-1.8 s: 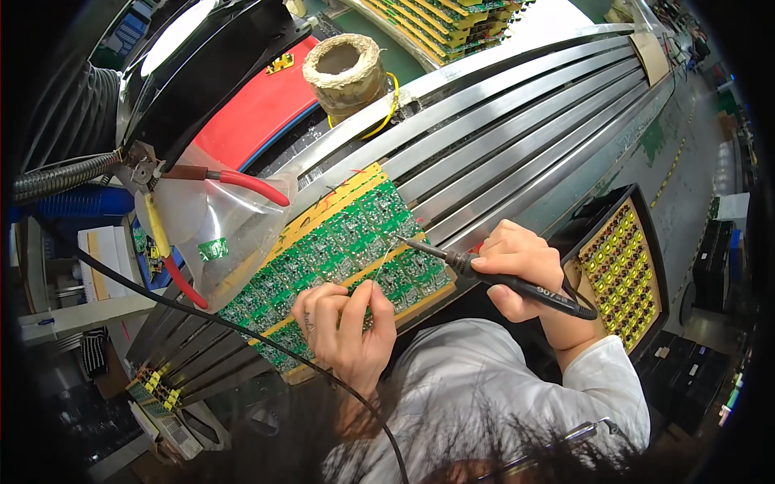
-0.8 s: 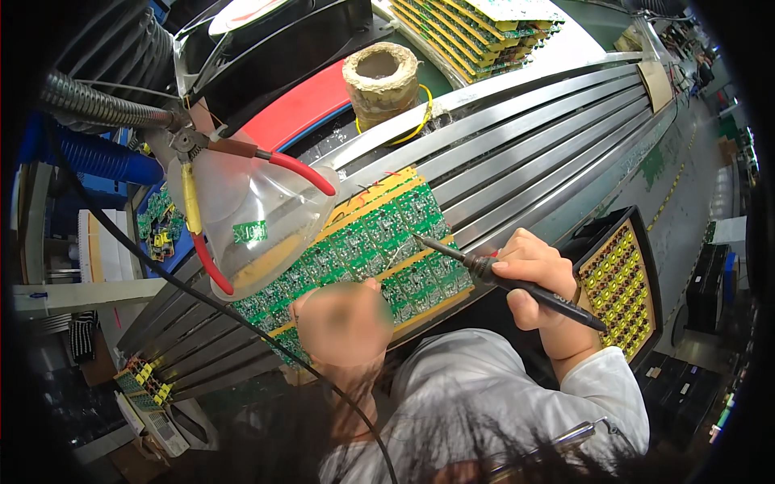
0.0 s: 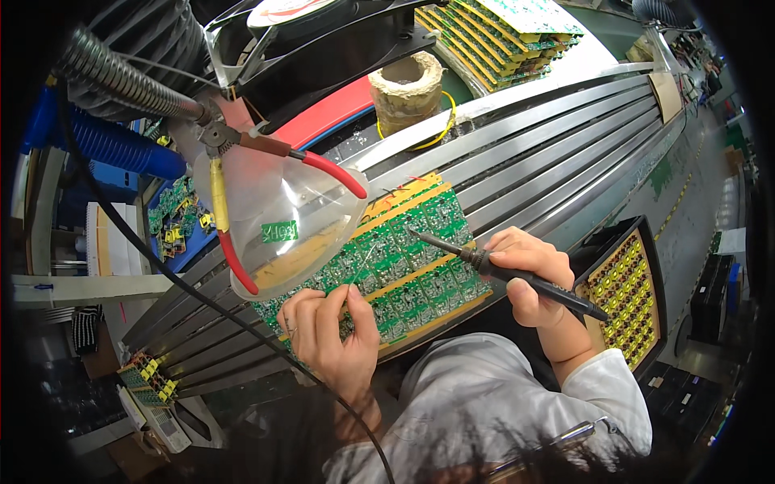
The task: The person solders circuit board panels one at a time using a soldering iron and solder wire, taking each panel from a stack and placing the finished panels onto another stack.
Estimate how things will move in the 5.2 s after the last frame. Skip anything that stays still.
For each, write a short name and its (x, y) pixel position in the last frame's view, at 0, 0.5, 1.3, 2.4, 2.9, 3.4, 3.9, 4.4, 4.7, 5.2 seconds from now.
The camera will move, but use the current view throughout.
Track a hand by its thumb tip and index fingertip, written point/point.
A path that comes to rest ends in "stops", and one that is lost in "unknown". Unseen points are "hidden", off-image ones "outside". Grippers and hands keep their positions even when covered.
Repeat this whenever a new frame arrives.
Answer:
black soldering iron: (509, 273) (490, 298) (454, 332) (491, 290) (515, 267) (485, 290) (476, 283) (481, 283) (462, 286) (479, 292)
thin solder wire: (362, 265) (367, 300) (351, 310) (357, 292) (391, 272) (357, 265) (373, 264) (348, 267) (354, 261) (366, 273)
green circuit board panel: (379, 264) (371, 270) (375, 275) (393, 263) (414, 248) stops
left hand: (347, 293)/(350, 291) (348, 321)/(347, 321) (334, 334)/(333, 336) (343, 320)/(340, 317) (368, 297)/(372, 295) (344, 292)/(345, 290) (354, 290)/(356, 288) (336, 292)/(339, 291) (339, 287)/(341, 285) (349, 300)/(352, 300)
right hand: (506, 288)/(489, 264) (485, 314)/(467, 291) (442, 343)/(431, 326) (494, 305)/(479, 278) (514, 283)/(500, 257) (474, 301)/(464, 278) (460, 294)/(451, 273) (460, 296)/(453, 274) (440, 296)/(430, 273) (462, 306)/(451, 284)

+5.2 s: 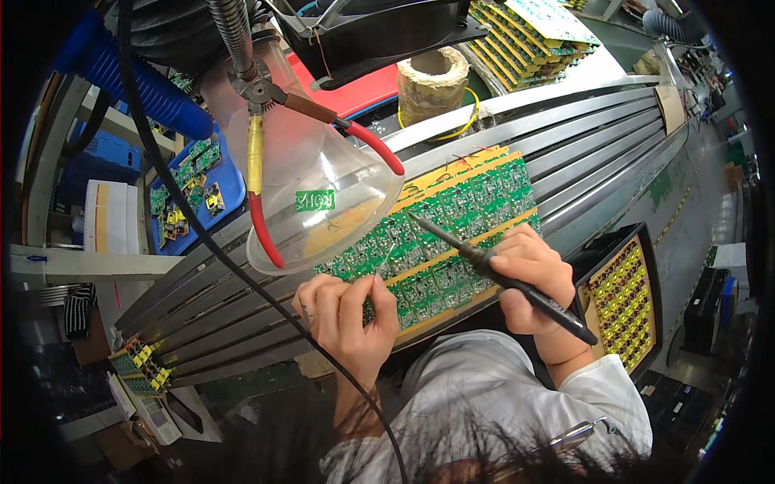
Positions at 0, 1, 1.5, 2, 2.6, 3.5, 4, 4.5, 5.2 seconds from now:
black soldering iron: (504, 276) (477, 291) (449, 299) (421, 304) (453, 331) (470, 352) (490, 344) (470, 355) (475, 350)
thin solder wire: (387, 257) (364, 264) (327, 280) (322, 279) (353, 308) (369, 345) (388, 340) (379, 344) (370, 342)
left hand: (368, 284)/(372, 284) (350, 289)/(352, 289) (320, 299)/(319, 298) (318, 293)/(315, 292) (345, 326)/(345, 324) (363, 360)/(364, 359) (380, 350)/(381, 353) (370, 357)/(368, 360) (362, 352)/(362, 354)
right hand: (486, 290)/(478, 267) (467, 305)/(456, 282) (432, 311)/(421, 288) (397, 313)/(386, 288) (445, 343)/(434, 323) (461, 362)/(451, 344) (480, 357)/(472, 340) (462, 366)/(452, 354) (467, 362)/(457, 349)

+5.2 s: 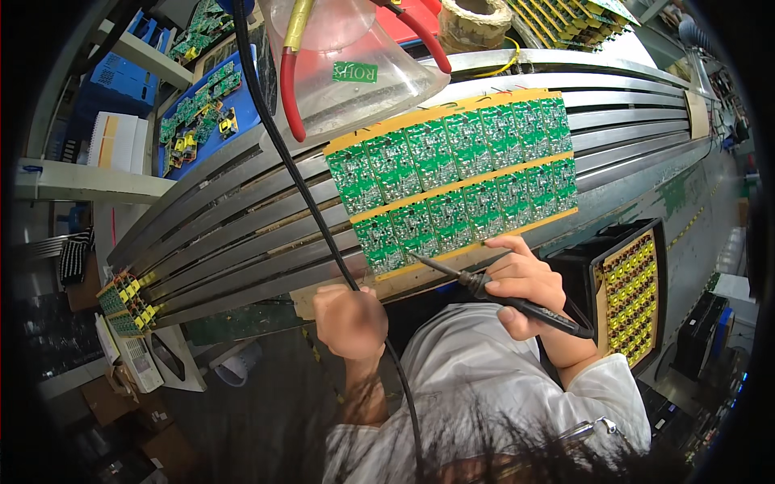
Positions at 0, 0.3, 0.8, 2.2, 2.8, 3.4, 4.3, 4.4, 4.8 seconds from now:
black soldering iron: (500, 295) (529, 273) (532, 265) (524, 272) (571, 233) (572, 216) (542, 260) (531, 262) (502, 273)
thin solder wire: (380, 280) (390, 257) (396, 251) (403, 252) (404, 252) (408, 243) (415, 227) (401, 231) (397, 235)
green circuit board panel: (454, 179) (454, 179) (454, 179) (454, 179) (454, 179) (443, 176) (410, 184) stops
left hand: (370, 290)/(369, 292) (387, 272)/(387, 270) (381, 269)/(380, 264) (387, 270)/(391, 269) (391, 271)/(392, 274) (415, 287)/(416, 291) (390, 259)/(395, 260) (380, 261)/(386, 262) (376, 265)/(383, 264)
right hand: (489, 309)/(480, 292) (522, 291)/(513, 267) (524, 281)/(516, 258) (510, 285)/(502, 263) (570, 250)/(564, 221) (576, 233)/(561, 200) (536, 277)/(528, 250) (519, 278)/(514, 252) (484, 285)/(480, 257)

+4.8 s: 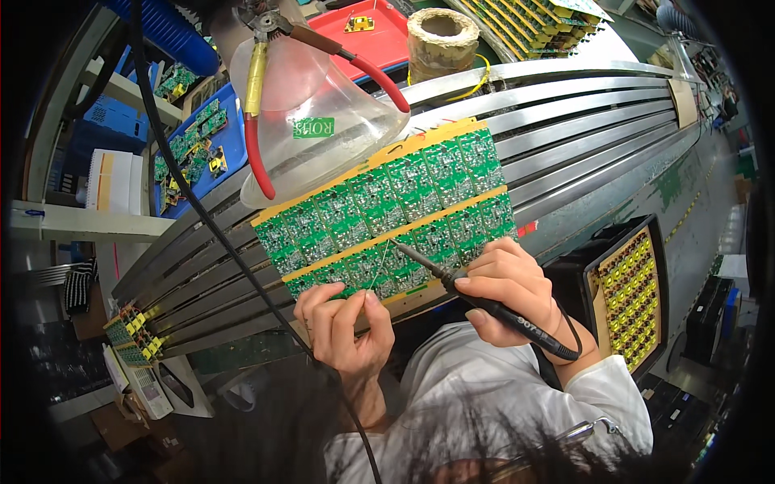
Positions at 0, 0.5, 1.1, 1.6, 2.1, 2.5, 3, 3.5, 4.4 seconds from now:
black soldering iron: (480, 299) (474, 310) (502, 88) (555, 247) (545, 278) (562, 262) (574, 268) (581, 268) (590, 220)
thin solder wire: (379, 267) (376, 269) (378, 272) (417, 289) (427, 270) (439, 260) (469, 270) (489, 249) (343, 255)
left hand: (362, 297)/(366, 296) (361, 298)/(366, 298) (361, 299)/(367, 299) (397, 311)/(399, 314) (407, 300)/(410, 300) (420, 288)/(424, 286) (444, 289)/(448, 291) (463, 271)/(468, 273) (338, 278)/(342, 276)
right hand: (464, 310)/(455, 286) (457, 317)/(447, 294) (502, 80)/(491, 53) (551, 262)/(540, 227) (544, 296)/(528, 270) (557, 281)/(548, 256) (574, 285)/(564, 259) (576, 282)/(573, 256) (555, 278)/(563, 236)

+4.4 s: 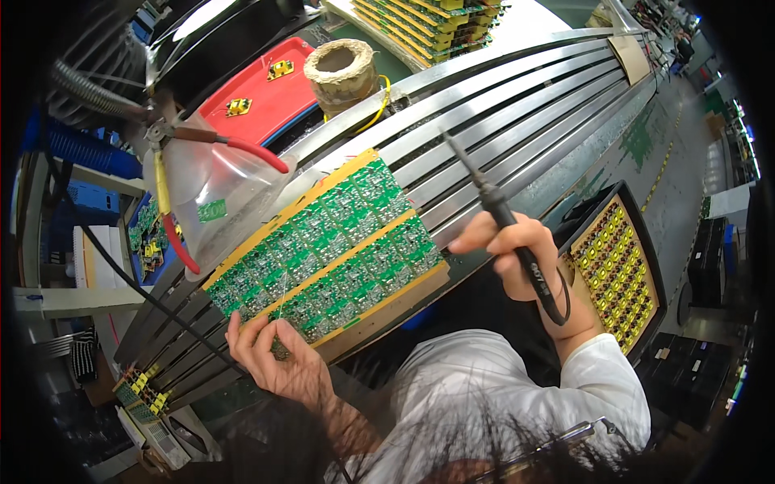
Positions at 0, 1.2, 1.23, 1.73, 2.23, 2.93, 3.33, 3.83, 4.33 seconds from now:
black soldering iron: (509, 224) (647, 208) (650, 198) outside (548, 81) (491, 218) (482, 205) (457, 215) (453, 239)
thin solder wire: (282, 302) hidden hidden hidden (360, 237) (382, 221) (369, 207) (337, 228) (334, 257)
green circuit board panel: (325, 253) (531, 173) (542, 144) outside outside stops
left hand: (282, 323)/(283, 321) (313, 344)/(312, 342) (314, 339)/(313, 338) (316, 315)/(316, 311) (348, 269)/(348, 263) (359, 253)/(360, 251) (346, 246)/(347, 241) (317, 267)/(316, 261) (314, 289)/(310, 286)
right hand: (481, 292)/(478, 249) (567, 281)/(617, 218) (569, 271)/(634, 202) outside (513, 64)/(524, 49) (485, 232)/(469, 206) (477, 221)/(462, 196) (450, 231)/(433, 207) (449, 255)/(431, 233)

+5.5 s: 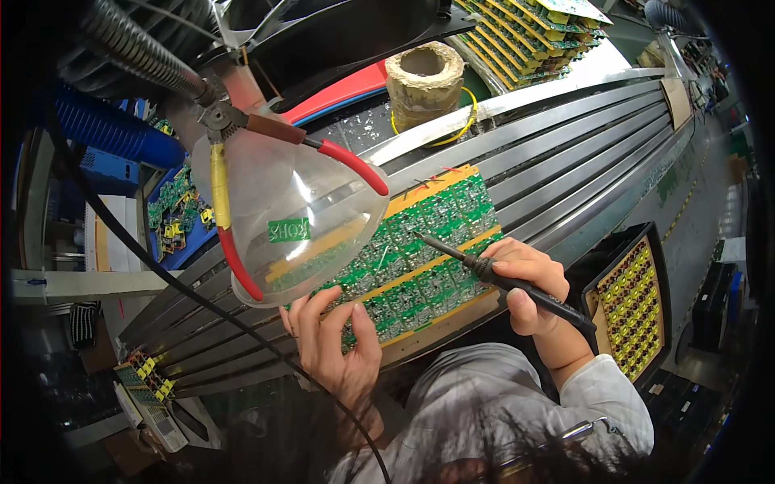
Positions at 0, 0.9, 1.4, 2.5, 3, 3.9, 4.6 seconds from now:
black soldering iron: (505, 280) (513, 269) (506, 283) (474, 291) (476, 289) (448, 301) (458, 293)
thin solder wire: (374, 273) (387, 278) (365, 276) (346, 281) (324, 280) (327, 283) (313, 287)
green circuit board panel: (390, 259) (418, 247) (418, 250) (417, 257) stops
left hand: (358, 310)/(355, 307) (361, 309)/(363, 308) (345, 306)/(344, 305) (330, 310)/(327, 309) (316, 305)/(313, 305) (317, 305)/(314, 306) (304, 314)/(301, 312)
right hand: (505, 295)/(489, 270) (506, 282)/(495, 259) (499, 296)/(485, 272) (464, 304)/(449, 280) (465, 304)/(451, 282) (422, 305)/(408, 285) (433, 301)/(421, 279)

